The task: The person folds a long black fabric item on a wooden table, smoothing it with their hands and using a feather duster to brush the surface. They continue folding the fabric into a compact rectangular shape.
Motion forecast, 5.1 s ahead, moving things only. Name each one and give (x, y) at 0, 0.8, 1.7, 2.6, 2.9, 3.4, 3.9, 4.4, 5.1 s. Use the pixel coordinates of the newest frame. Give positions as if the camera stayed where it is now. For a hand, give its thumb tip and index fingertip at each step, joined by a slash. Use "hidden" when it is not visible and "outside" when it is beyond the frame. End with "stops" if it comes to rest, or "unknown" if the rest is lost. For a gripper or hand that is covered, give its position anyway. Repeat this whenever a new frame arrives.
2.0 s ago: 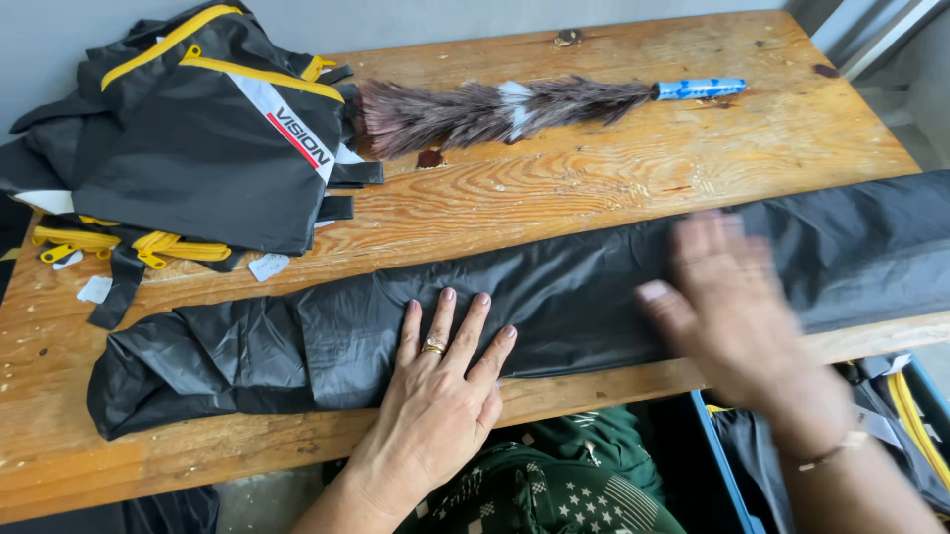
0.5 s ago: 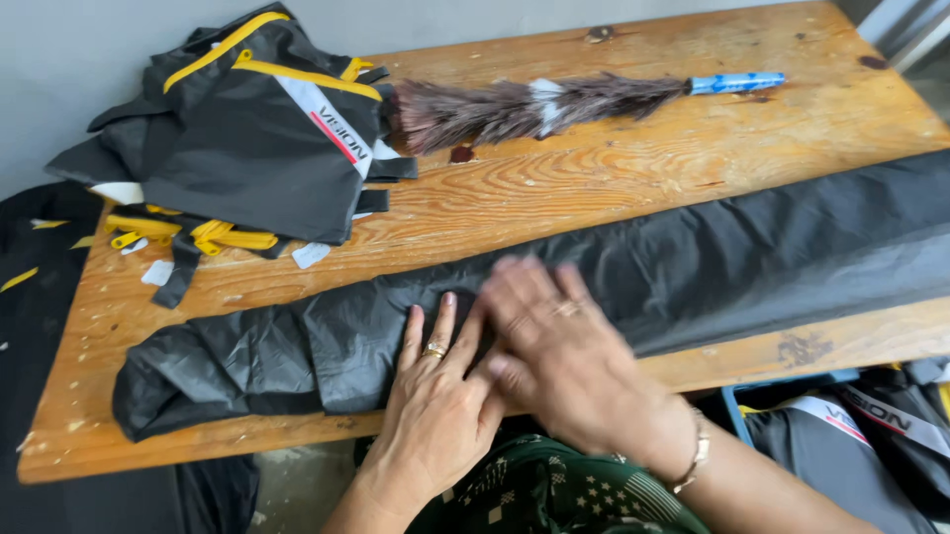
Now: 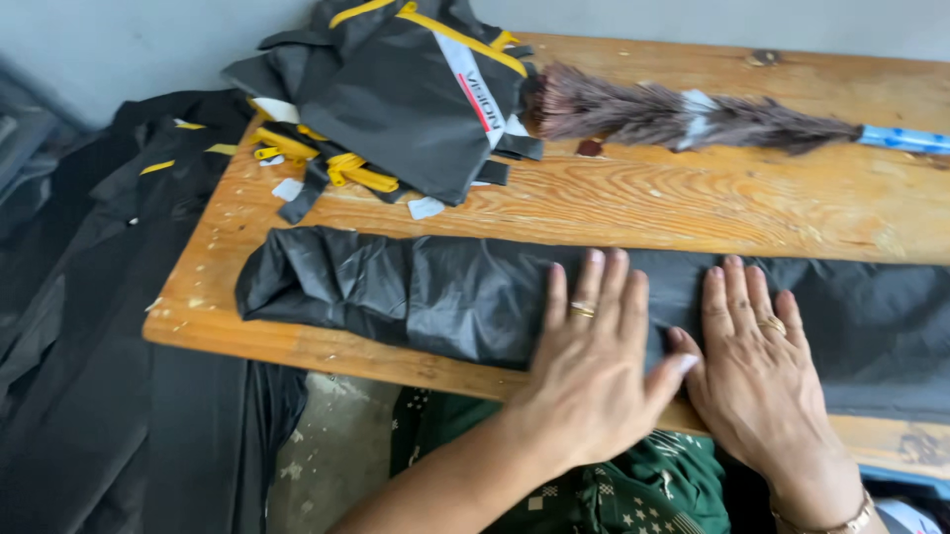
long black folded raincoat fabric: (683, 314) (672, 318) (669, 323) (666, 318) (668, 322) (756, 332) (763, 331) stops
left hand: (677, 352)/(628, 268) (607, 304)/(554, 237) (641, 319)/(605, 257) (544, 295)/(519, 235) (541, 296)/(521, 237) (656, 331)/(629, 249) (600, 313)/(588, 250) (586, 296)/(546, 227) (569, 286)/(530, 231)
right hand: (673, 337)/(716, 269) (658, 344)/(697, 277) (662, 345)/(701, 279) (654, 365)/(681, 285) (685, 354)/(720, 289) (640, 356)/(655, 278) (616, 341)/(630, 268) (622, 347)/(631, 279) (599, 336)/(608, 267)

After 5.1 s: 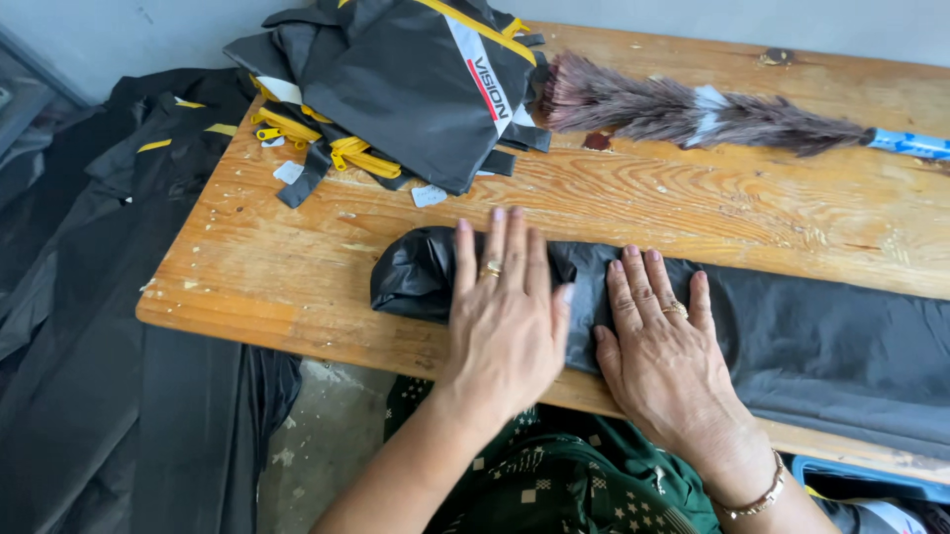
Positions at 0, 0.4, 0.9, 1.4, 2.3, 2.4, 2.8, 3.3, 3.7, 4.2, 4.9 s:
long black folded raincoat fabric: (772, 338) (768, 337) (769, 341) (815, 341) (794, 311) (719, 310) (633, 292) (594, 277) (604, 262) (596, 257) (602, 272)
left hand: (576, 283)/(537, 225) (547, 280)/(522, 229) (525, 278)/(469, 240) (592, 267)/(545, 264) (754, 315)/(744, 276) (737, 306)/(729, 269) (727, 312)/(708, 256) (708, 292)/(671, 236) (658, 225)/(616, 205) (669, 220)/(612, 182) (690, 300)/(667, 216)
right hand: (602, 334)/(614, 265) (601, 332)/(614, 262) (592, 349)/(566, 303) (534, 392)/(585, 328) (645, 338)/(651, 283) (693, 326)/(736, 261) (652, 393)/(671, 296) (642, 347)/(639, 314) (582, 387)/(589, 333) (568, 372)/(591, 309) (713, 368)/(737, 377)

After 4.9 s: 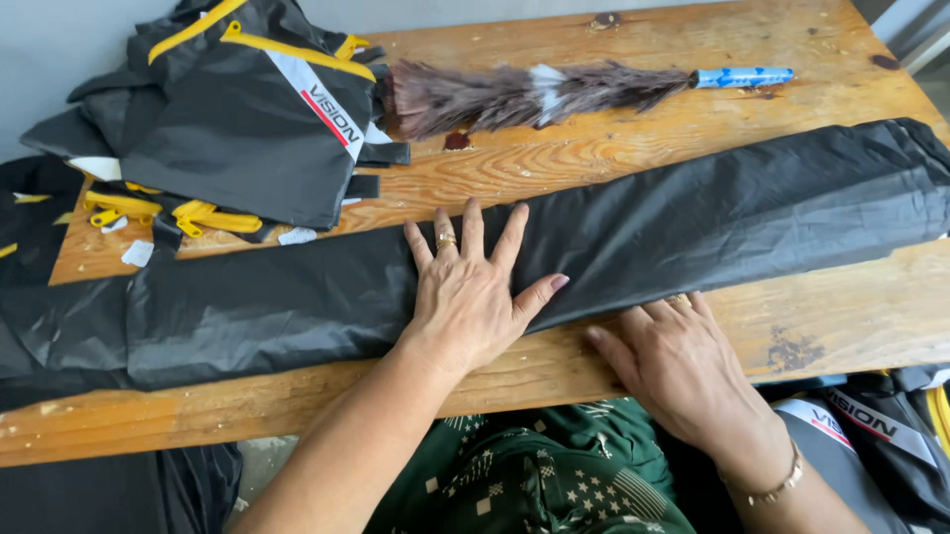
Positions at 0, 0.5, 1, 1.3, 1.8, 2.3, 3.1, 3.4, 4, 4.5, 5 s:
long black folded raincoat fabric: (475, 274) (484, 279) (489, 279) (483, 282) (468, 292) (401, 327) (395, 332) (395, 336) (410, 328) (424, 307) (425, 297)
left hand: (559, 280)/(523, 204) (559, 301)/(501, 207) (553, 294)/(485, 211) (539, 300)/(473, 220) (540, 324)/(464, 230) (548, 304)/(488, 224) (529, 333)/(509, 243) (549, 318)/(509, 239) (557, 326)/(532, 249) (563, 350)/(561, 273) (546, 247)/(550, 268)
right hand: (593, 340)/(620, 340) (517, 319)/(549, 233) (536, 294)/(566, 199) (515, 287)/(536, 210) (524, 318)/(533, 226) (520, 307)/(556, 224) (489, 350)/(513, 255) (648, 271)/(694, 206) (628, 275)/(662, 205) (650, 364)/(665, 292) (601, 340)/(579, 307)

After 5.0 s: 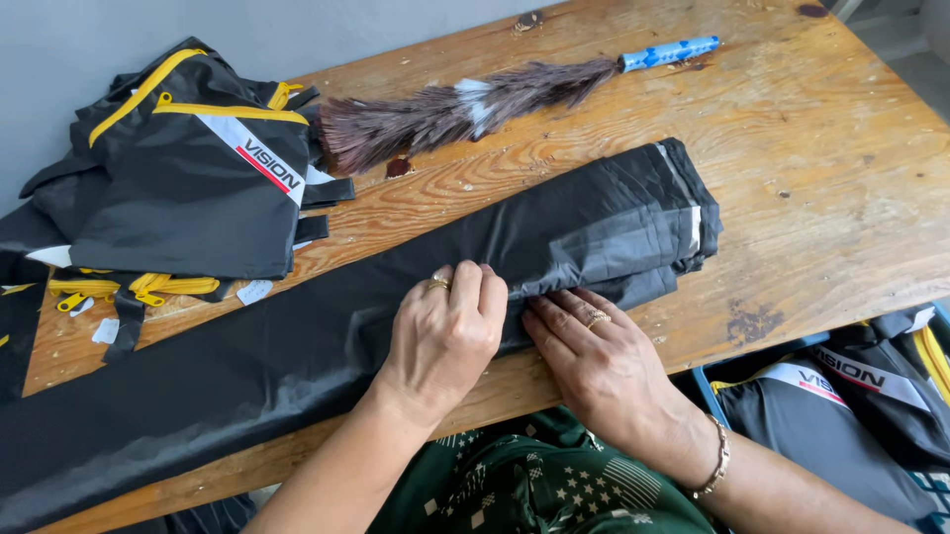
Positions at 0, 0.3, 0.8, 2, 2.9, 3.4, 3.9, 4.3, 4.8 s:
long black folded raincoat fabric: (364, 334) (371, 326) (364, 322) (351, 321) (358, 324) (333, 335) (389, 322) (431, 317) (417, 320)
left hand: (474, 264)/(483, 283) (471, 263)/(484, 292) (470, 278)/(477, 235) (484, 272)/(488, 250) (495, 289)/(508, 280) (471, 348)/(440, 262) (509, 362)/(453, 278) (528, 372)/(464, 280) (518, 364)/(440, 285)
right hand: (549, 344)/(524, 315) (505, 371)/(507, 316) (552, 323)/(543, 273) (572, 221)/(607, 196) (611, 314)/(629, 273) (580, 283)/(560, 235) (554, 308)/(538, 255) (480, 332)/(473, 267) (572, 285)/(595, 206)

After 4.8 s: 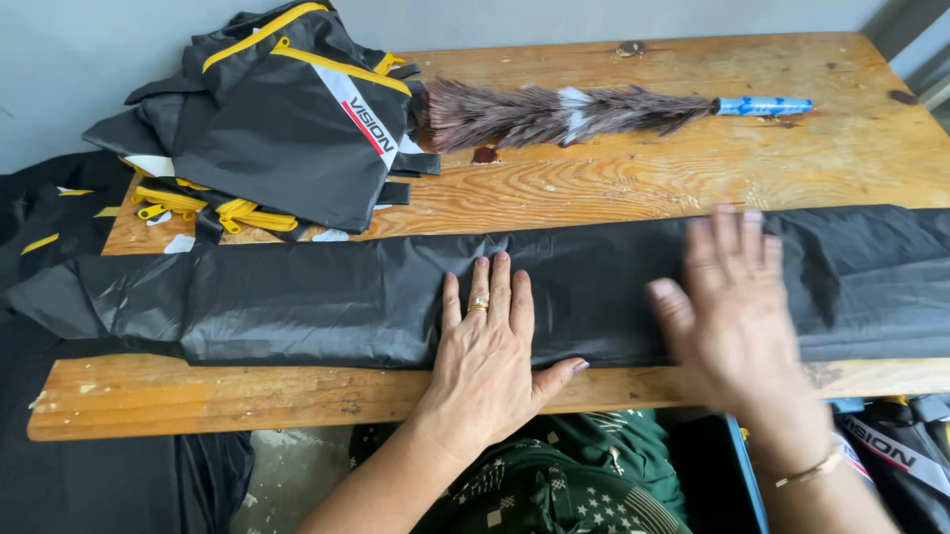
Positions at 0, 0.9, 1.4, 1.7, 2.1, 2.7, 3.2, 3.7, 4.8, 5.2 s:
left hand: (581, 361)/(520, 272) (553, 377)/(511, 273) (510, 333)/(485, 276) (489, 336)/(463, 277) (554, 312)/(525, 241) (552, 331)/(522, 251) (558, 337)/(522, 253) (532, 326)/(498, 255) (443, 373)/(452, 290) (437, 333)/(448, 292)
right hand: (650, 297)/(688, 228) (546, 351)/(551, 272) (504, 352)/(516, 272) (671, 281)/(707, 226) (563, 305)/(565, 238) (584, 307)/(597, 225) (695, 257)/(742, 186) (562, 343)/(565, 252) (519, 381)/(482, 291) (475, 341)/(469, 288)

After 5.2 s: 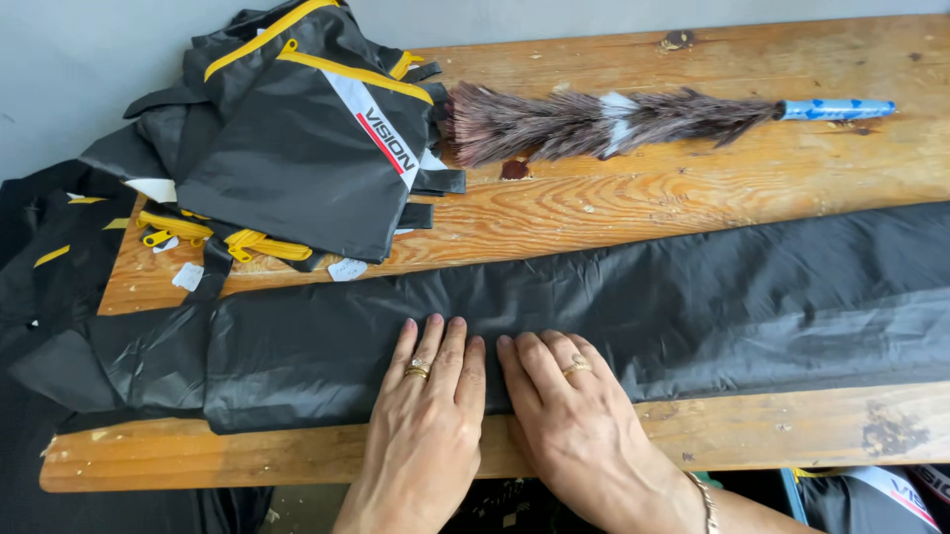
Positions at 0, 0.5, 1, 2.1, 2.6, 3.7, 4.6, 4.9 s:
long black folded raincoat fabric: (527, 334) (540, 306) (547, 336) (829, 308) (820, 295) (768, 283) (749, 274) (747, 276)
left hand: (469, 390)/(480, 341) (566, 405)/(539, 400) (494, 388)/(463, 353) (659, 291)/(594, 262) (661, 290)/(574, 292) (676, 271)/(608, 193) (639, 381)/(663, 246) (589, 371)/(631, 256)
right hand: (511, 398)/(504, 340) (571, 354)/(556, 312) (563, 403)/(545, 356) (521, 448)/(557, 432) (545, 457)/(583, 456) (485, 447)/(512, 416) (727, 368)/(723, 270) (724, 323)/(698, 238)

